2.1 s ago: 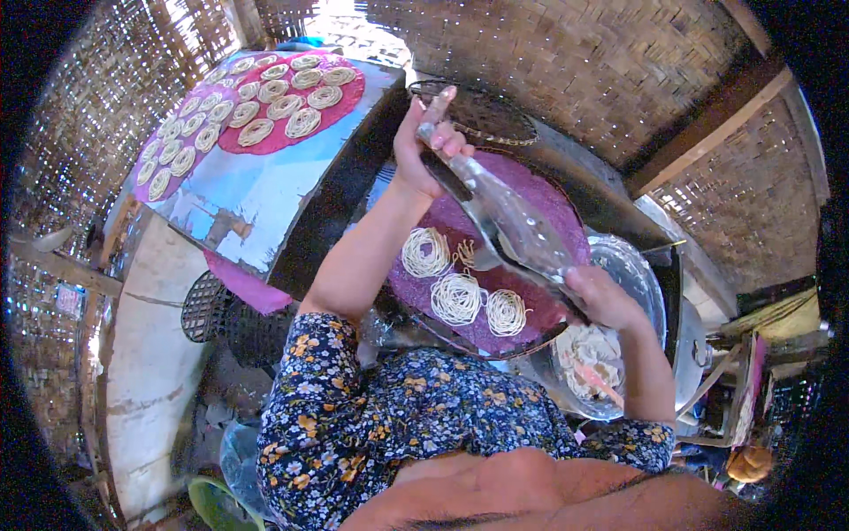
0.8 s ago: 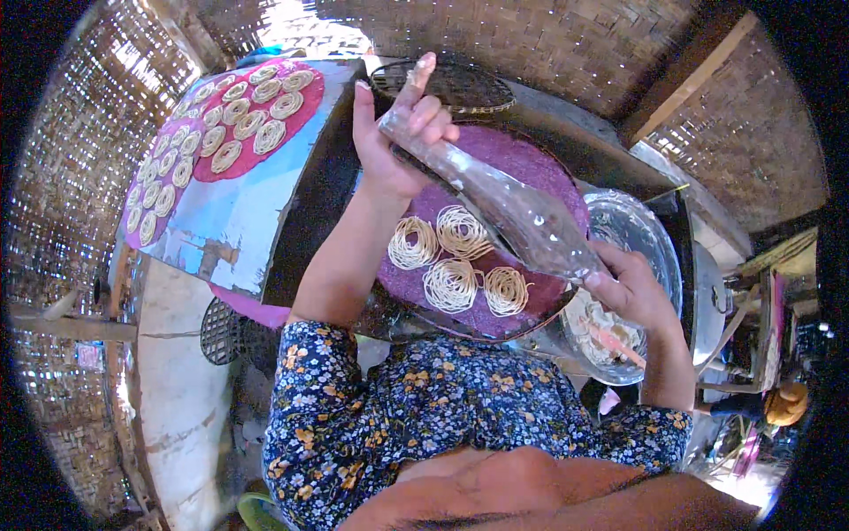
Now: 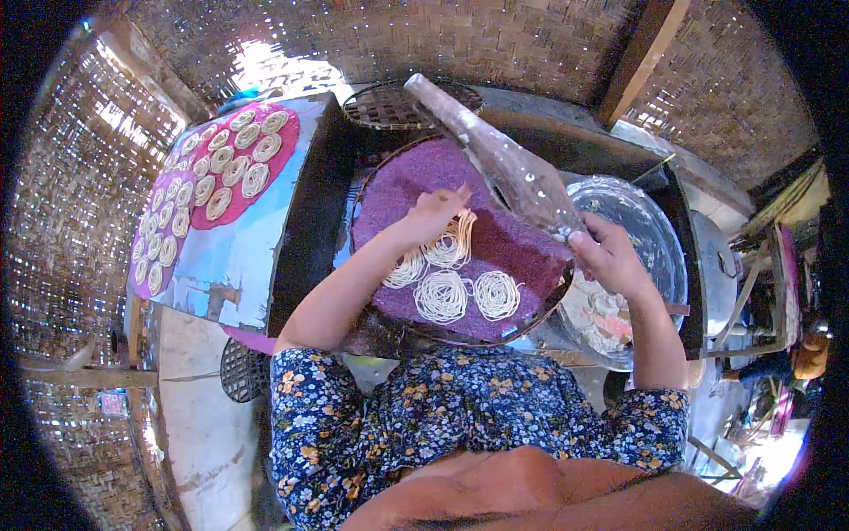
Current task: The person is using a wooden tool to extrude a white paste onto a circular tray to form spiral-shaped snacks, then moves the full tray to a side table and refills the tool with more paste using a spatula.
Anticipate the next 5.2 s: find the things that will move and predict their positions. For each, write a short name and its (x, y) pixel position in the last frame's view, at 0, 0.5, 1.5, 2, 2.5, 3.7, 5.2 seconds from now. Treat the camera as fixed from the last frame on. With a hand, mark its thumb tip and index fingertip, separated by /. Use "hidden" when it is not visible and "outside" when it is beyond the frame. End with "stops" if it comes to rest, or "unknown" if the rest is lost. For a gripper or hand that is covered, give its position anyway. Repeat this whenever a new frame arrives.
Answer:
wooden press handle with white plunger: (515, 175) (527, 164) (673, 302) (547, 241) (433, 303) (444, 336) (461, 290)
wooden press handle with metal cylinder: (496, 192) (503, 179) (474, 222) (402, 244) (287, 320) (482, 291) (434, 221)
flat wooden stick spatula coated in paste: (670, 309) (670, 309) (599, 292) (580, 287) (581, 293) (631, 297) (577, 258)
left hand: (461, 203)/(464, 207) (442, 213)/(439, 155) (496, 240)/(497, 214) (436, 228)/(433, 191) (316, 331)/(295, 296) (499, 291)/(504, 247) (480, 215)/(498, 206)
right hand: (570, 238)/(567, 228) (581, 236)/(569, 237) (721, 269)/(746, 241) (567, 291)/(573, 282) (579, 294)/(582, 289) (630, 289)/(626, 257) (581, 258)/(594, 250)

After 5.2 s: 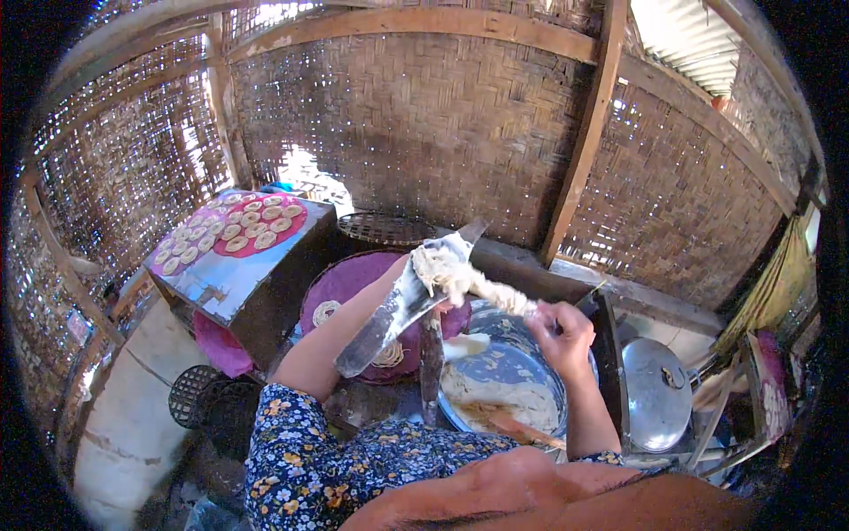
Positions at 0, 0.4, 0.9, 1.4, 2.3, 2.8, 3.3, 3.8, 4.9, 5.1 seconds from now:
wooden press handle with white plunger: (431, 350) (419, 346) (432, 343) (458, 330) (500, 308) (454, 311) (472, 329) (451, 263) (481, 243) (456, 271)
wooden press handle with metal cylinder: (418, 289) (447, 312) (459, 314) (503, 289) (488, 281) (378, 234) (372, 271) (400, 302) (437, 311) (424, 303)
flat wooden stick spatula coated in paste: (520, 304) (554, 303) (549, 296) (532, 271) (540, 288) (555, 416) (546, 401) hidden hidden hidden
left hand: (454, 291)/(466, 281) (454, 301)/(453, 281) (466, 305)/(462, 286) (487, 255)/(503, 244) (498, 278)/(497, 256) (409, 255)/(415, 234) (401, 297)/(411, 235) (408, 334)/(418, 283) (375, 228)/(396, 155) (379, 212)/(396, 194)
right hand: (530, 320)/(541, 313) (570, 310)/(576, 302) (515, 315)/(519, 303) (545, 304)/(550, 297) (550, 306)/(560, 304) (558, 401)/(565, 401) (543, 332)/(460, 335) (437, 349)/(460, 258) (509, 360)/(508, 356) (497, 344)/(495, 346)

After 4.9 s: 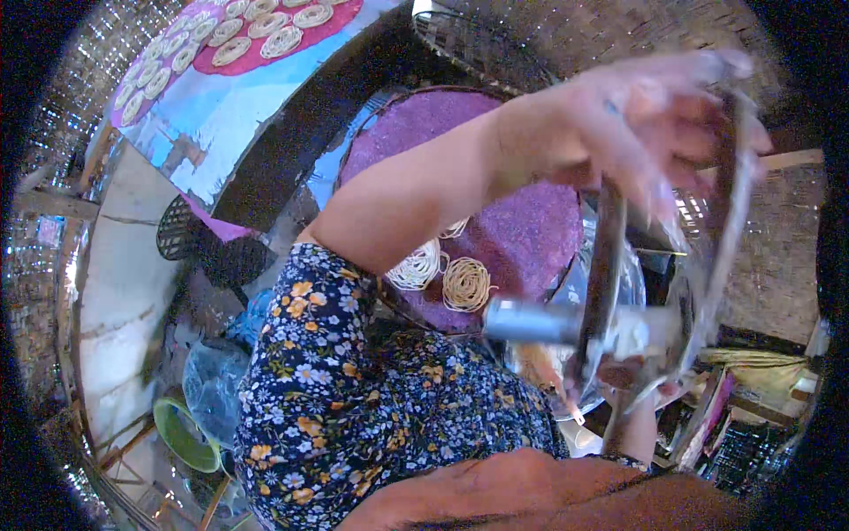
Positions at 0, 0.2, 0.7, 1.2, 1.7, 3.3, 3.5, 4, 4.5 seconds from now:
wooden press handle with white plunger: (710, 279) (638, 241) (616, 237) (621, 246) (617, 257) (632, 280) (599, 265) (618, 275) (629, 291)
wooden press handle with metal cylinder: (600, 305) (569, 248) (566, 247) (571, 257) (576, 262) (591, 291) (563, 271) (584, 284) (600, 280)
left hand: (654, 207)/(739, 76) (577, 73)/(606, 53) (493, 42)/(544, 64) (493, 10)/(548, 37) outside/(524, 28) (578, 64)/(648, 95) (545, 78)/(604, 97) (534, 42)/(618, 67) (549, 27)/(640, 59)
right hand: (619, 368)/(599, 316) (620, 347)/(594, 299) (625, 345)/(597, 291) (635, 376)/(612, 315) (623, 382)/(602, 316) (629, 363)/(589, 329) (608, 342)/(578, 322) (623, 372)/(599, 330) (624, 378)/(615, 325)

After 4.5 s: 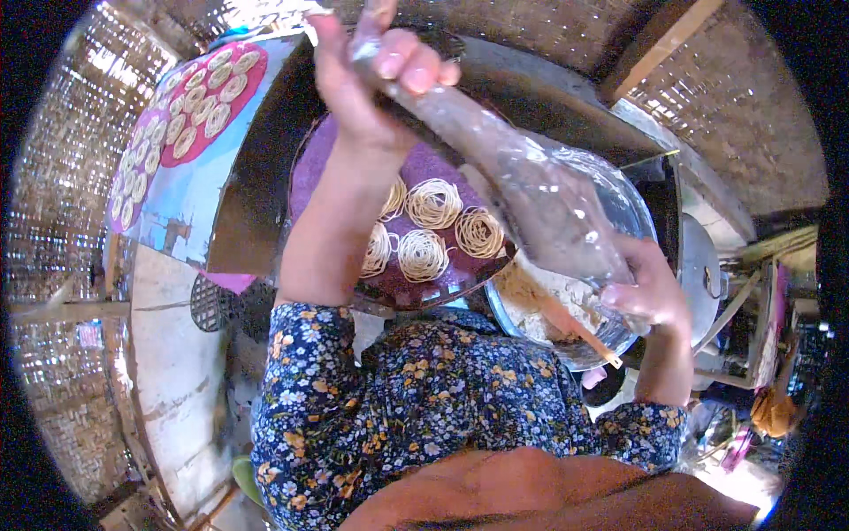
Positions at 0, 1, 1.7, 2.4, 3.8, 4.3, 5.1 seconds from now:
wooden press handle with white plunger: (533, 195) (547, 188) (632, 181) (520, 192) (478, 220) (468, 241) (500, 186)
wooden press handle with metal cylinder: (488, 196) (513, 187) (599, 186) (488, 217) (443, 234) (426, 254) (464, 179)
left hand: (299, 27)/outside (496, 205)/(482, 206) (350, 279)/(298, 266) (290, 93)/(333, 63) (259, 103)/(324, 40) (245, 118)/(317, 60) (449, 227)/(448, 205)
right hand: (603, 301)/(586, 245) (591, 288)/(576, 259) (634, 270)/(605, 252) (563, 301)/(536, 279) (577, 279)/(562, 242) (552, 287)/(542, 250) (564, 268)/(553, 252)

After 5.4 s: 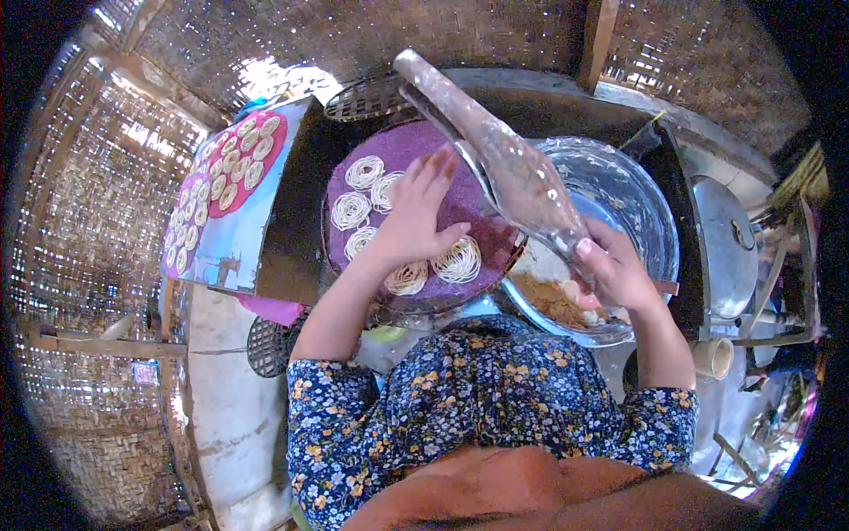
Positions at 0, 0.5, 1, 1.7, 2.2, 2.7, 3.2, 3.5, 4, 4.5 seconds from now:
wooden press handle with white plunger: (516, 169) (593, 121) (711, 276) (475, 192) (424, 221) (428, 242) (463, 243) (541, 232) (508, 233) (532, 216)
wooden press handle with metal cylinder: (480, 179) (557, 180) (531, 202) (295, 244) (253, 255) (256, 283) (366, 200) (523, 192) (549, 200) (568, 168)
flat wooden stick spatula coated in paste: (659, 288) hidden hidden (620, 293) (644, 274) (617, 285) (647, 240) (669, 193) (674, 227) (704, 207)
left hand: (466, 225)/(457, 165) (532, 196)/(531, 184) (516, 213)/(513, 196) (315, 213)/(319, 165) (270, 259)/(276, 218) (278, 286)/(278, 236) (415, 183)/(403, 162) (539, 200)/(536, 158) (566, 191)/(562, 156) (568, 158)/(569, 120)
right hand: (574, 242)/(562, 241) (577, 168)/(592, 113) (753, 259)/(777, 220) (621, 290)/(627, 289) (642, 266)/(644, 269) (609, 281)/(614, 278) (666, 262)/(662, 265) (697, 236)/(681, 229) (636, 243)/(635, 226) (719, 241)/(736, 230)

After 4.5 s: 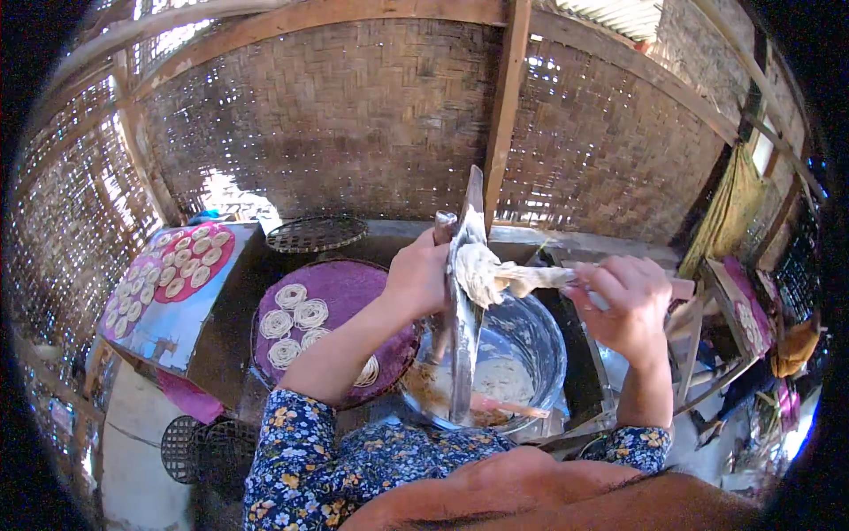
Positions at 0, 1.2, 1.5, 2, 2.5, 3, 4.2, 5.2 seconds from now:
wooden press handle with white plunger: (442, 323) (447, 336) (449, 332) (428, 323) (441, 336) (483, 316) (439, 311) (410, 323)
wooden press handle with metal cylinder: (467, 283) (472, 287) (475, 291) (455, 282) (473, 294) (457, 266) (459, 274) (306, 279)
flat wooden stick spatula coated in paste: (570, 277) (569, 279) (560, 275) (575, 272) (557, 278) (510, 277) (509, 292) hidden
left hand: (466, 274)/(466, 248) (476, 284)/(473, 259) (477, 285)/(472, 262) (462, 274)/(456, 252) (474, 286)/(472, 263) (469, 263)/(468, 237) (463, 264)/(455, 242) (325, 268)/(332, 226)
right hand: (581, 288)/(587, 272) (582, 279)/(600, 282) (525, 290)/(535, 279) (598, 278)/(608, 259) (538, 289)/(534, 276) (521, 296)/(519, 298) (517, 307)/(528, 299) (470, 313)/(394, 326)

